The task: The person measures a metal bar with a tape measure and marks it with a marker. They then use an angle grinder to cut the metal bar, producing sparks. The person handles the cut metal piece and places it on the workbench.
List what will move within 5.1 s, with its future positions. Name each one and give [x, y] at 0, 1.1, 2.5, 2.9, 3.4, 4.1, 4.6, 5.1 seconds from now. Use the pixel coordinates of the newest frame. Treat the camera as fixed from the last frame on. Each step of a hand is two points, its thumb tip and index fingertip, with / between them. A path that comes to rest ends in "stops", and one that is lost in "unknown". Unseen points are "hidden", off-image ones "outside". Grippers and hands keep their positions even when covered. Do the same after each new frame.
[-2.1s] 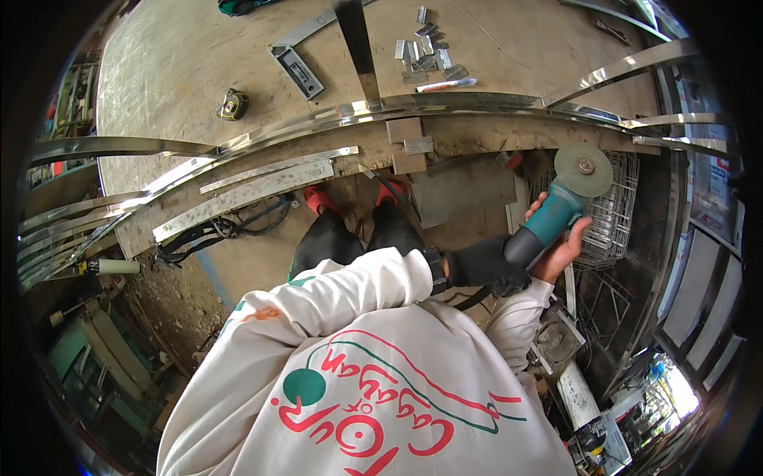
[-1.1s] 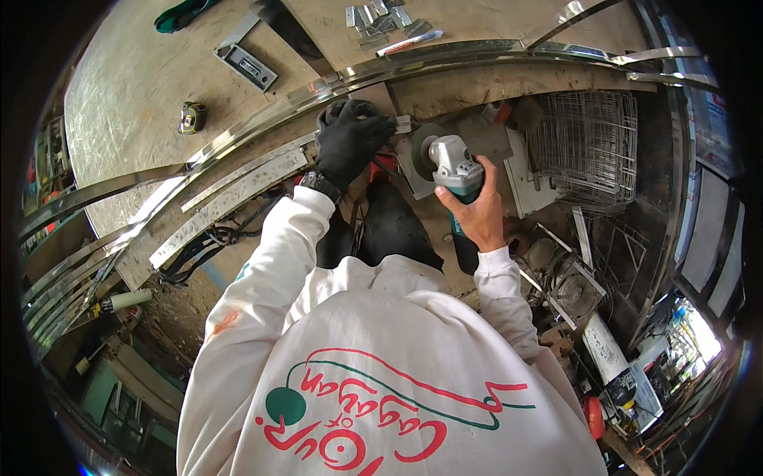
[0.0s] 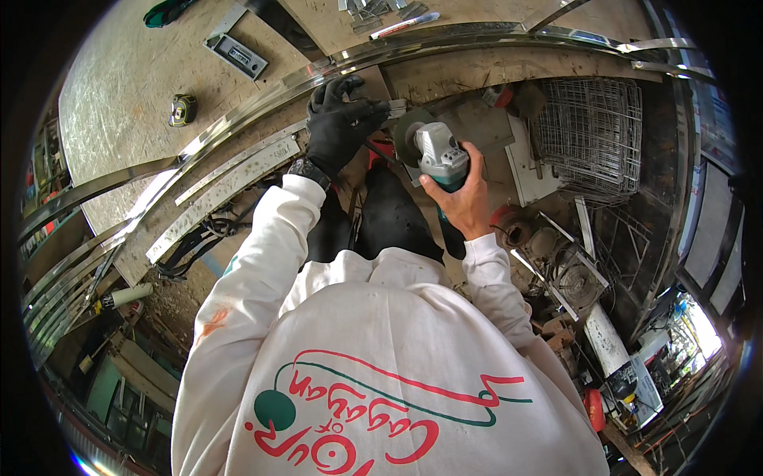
teal angle grinder: [442, 164] [449, 144] [446, 137] [451, 133] [466, 162] [460, 175] stops
left hand: [380, 119]/[383, 103] [377, 125]/[380, 113] [379, 124]/[383, 110] [377, 123]/[382, 110] [382, 131]/[382, 109] [379, 138]/[377, 124] [374, 128]/[374, 114] [378, 129]/[375, 115]
right hand: [422, 179]/[463, 143] [429, 160]/[475, 125] [428, 157]/[474, 118] [432, 150]/[479, 113] [445, 173]/[488, 141] [441, 191]/[478, 153] stops

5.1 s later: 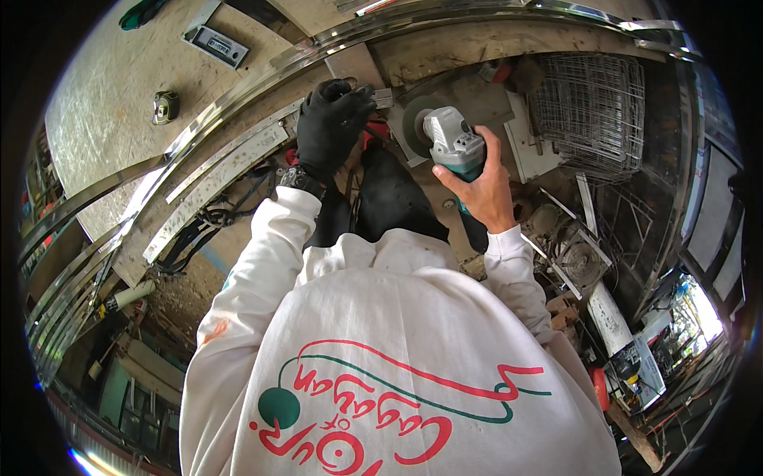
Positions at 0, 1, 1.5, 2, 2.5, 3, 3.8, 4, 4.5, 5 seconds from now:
teal angle grinder: [457, 150] [441, 143] [442, 143] [444, 145] [454, 151] [458, 148] [460, 148] [459, 148] [457, 150] [449, 145]
small steel hinge: [381, 98] [385, 95] [386, 95] [387, 94] [381, 103] [348, 87] [382, 93] [390, 97] stops
left hand: [370, 110]/[366, 95] [376, 107]/[371, 93] [378, 106]/[372, 94] [379, 108]/[373, 94] [367, 108]/[369, 88] [334, 105]/[335, 90] [371, 104]/[368, 91] [376, 107]/[374, 96] [370, 106]/[369, 100] [374, 102]/[373, 93]
right hand: [438, 169]/[475, 129] [423, 165]/[461, 119] [423, 167]/[463, 121] [425, 168]/[464, 122] [436, 174]/[474, 125] [440, 169]/[476, 124] [441, 172]/[480, 121] [440, 173]/[480, 121] [440, 175]/[476, 126] [433, 170]/[471, 122]

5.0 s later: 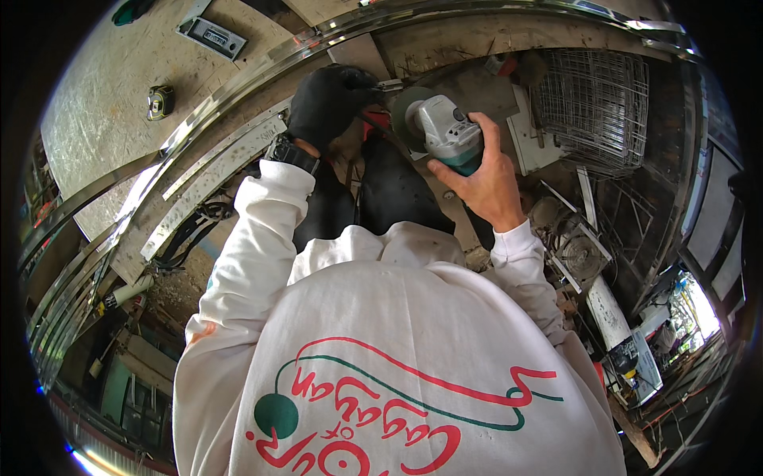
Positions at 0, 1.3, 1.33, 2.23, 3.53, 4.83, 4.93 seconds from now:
teal angle grinder: [451, 139] [464, 149] [464, 149] [447, 141] [463, 154] [460, 141] [457, 133]
left hand: [373, 94]/[372, 85] [369, 92]/[366, 85] [370, 91]/[365, 82] [370, 90]/[363, 69] [381, 84]/[347, 58] [375, 83]/[329, 60] [375, 84]/[329, 58]
right hand: [434, 165]/[473, 115] [442, 169]/[483, 125] [443, 167]/[484, 124] [428, 161]/[465, 118] [454, 129]/[453, 110] [445, 133]/[471, 103] [435, 128]/[474, 93]

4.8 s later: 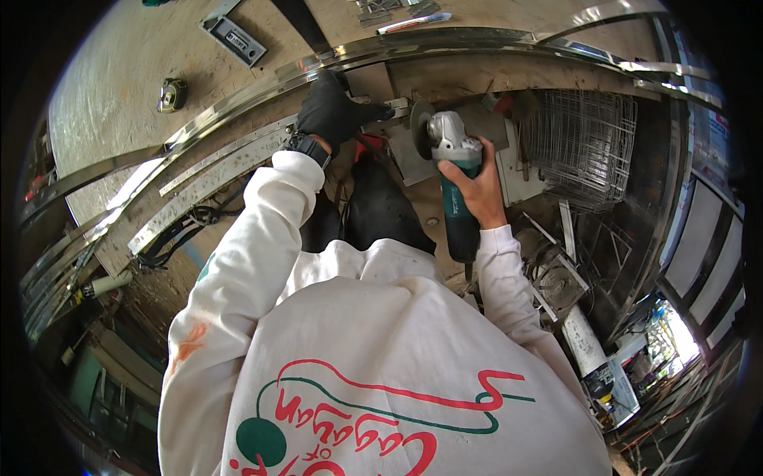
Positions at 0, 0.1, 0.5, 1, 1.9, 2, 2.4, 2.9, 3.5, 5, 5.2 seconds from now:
teal angle grinder: [457, 173] [455, 164] [454, 169] [492, 202] [504, 196] [509, 191] [556, 147] [508, 145] [484, 140] [488, 149] [488, 149]
small steel hinge: [396, 108] [393, 108] [389, 108] outside stops
left hand: [385, 110]/[344, 81] [385, 111]/[344, 79] [381, 109]/[342, 78] [338, 67]/[347, 52] [379, 61]/[374, 37] [401, 110]/[399, 88] [508, 231]/[510, 199] [458, 215]/[461, 183] [269, 150]/[260, 129] [241, 151]/[234, 135] [233, 157]/[225, 133]
right hand: [444, 164]/[469, 138] [436, 159]/[473, 129] [430, 178]/[467, 147] [468, 195]/[505, 173] [482, 191]/[509, 169] [493, 184]/[519, 160] [587, 152]/[539, 108] [478, 147]/[483, 148] [469, 130]/[481, 149] [408, 143]/[412, 146] [429, 40]/[434, 38]

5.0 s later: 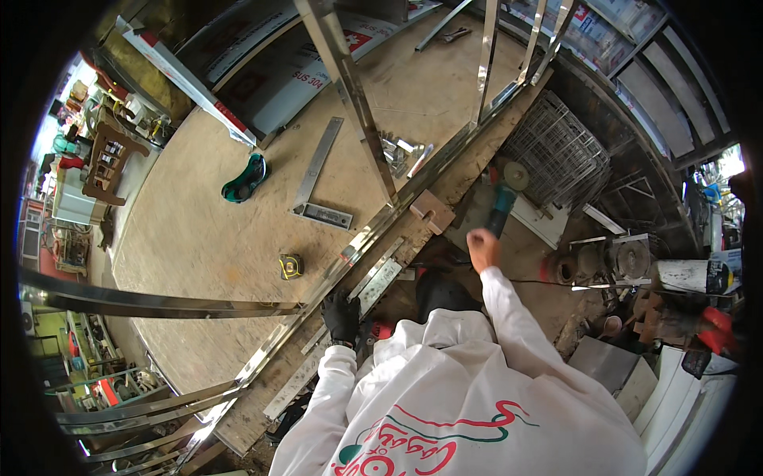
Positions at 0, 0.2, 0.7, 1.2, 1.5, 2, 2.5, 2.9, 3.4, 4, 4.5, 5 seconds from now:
small steel hinge: [405, 146] [405, 146] [409, 140] [417, 41] outside outside outside outside outside outside outside outside
left hand: [357, 301]/[346, 291] [355, 304]/[341, 289] [359, 304]/[346, 298] [410, 87]/[400, 70] outside outside outside outside outside outside outside outside
right hand: [464, 235]/[468, 236] [433, 167]/[434, 165] [409, 144]/[412, 146] [439, 62]/[436, 60] outside outside outside outside outside outside outside outside

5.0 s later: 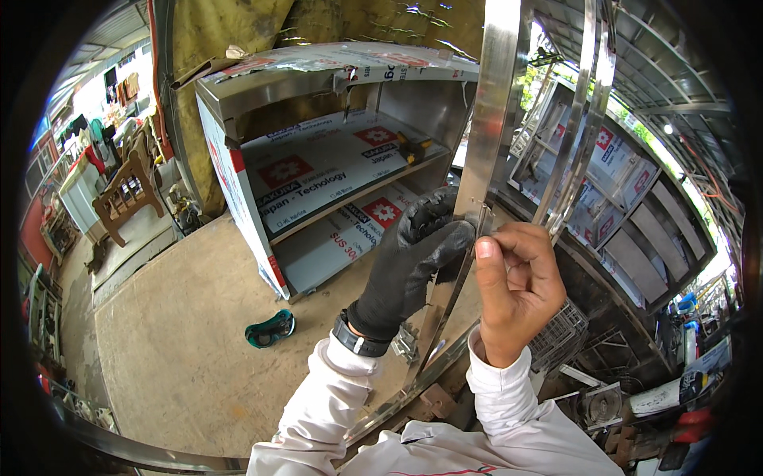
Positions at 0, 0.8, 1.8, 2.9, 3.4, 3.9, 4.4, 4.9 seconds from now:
small steel hinge: [484, 223] [468, 239] [479, 219] [471, 213] [468, 208] [466, 210] [461, 208] [448, 229]
left hand: [454, 229]/[457, 207] [448, 250]/[451, 220] [444, 221]/[442, 185] [438, 239]/[452, 220] [426, 221]/[452, 213] [437, 224]/[457, 216] [429, 221]/[445, 207] [439, 239]/[433, 207]
right hand: [476, 247]/[492, 238] [483, 252]/[488, 236] [491, 228]/[511, 212] [465, 240]/[486, 228] [460, 232]/[484, 216] [456, 235]/[483, 219] [478, 223]/[481, 216] [479, 230]/[490, 223]

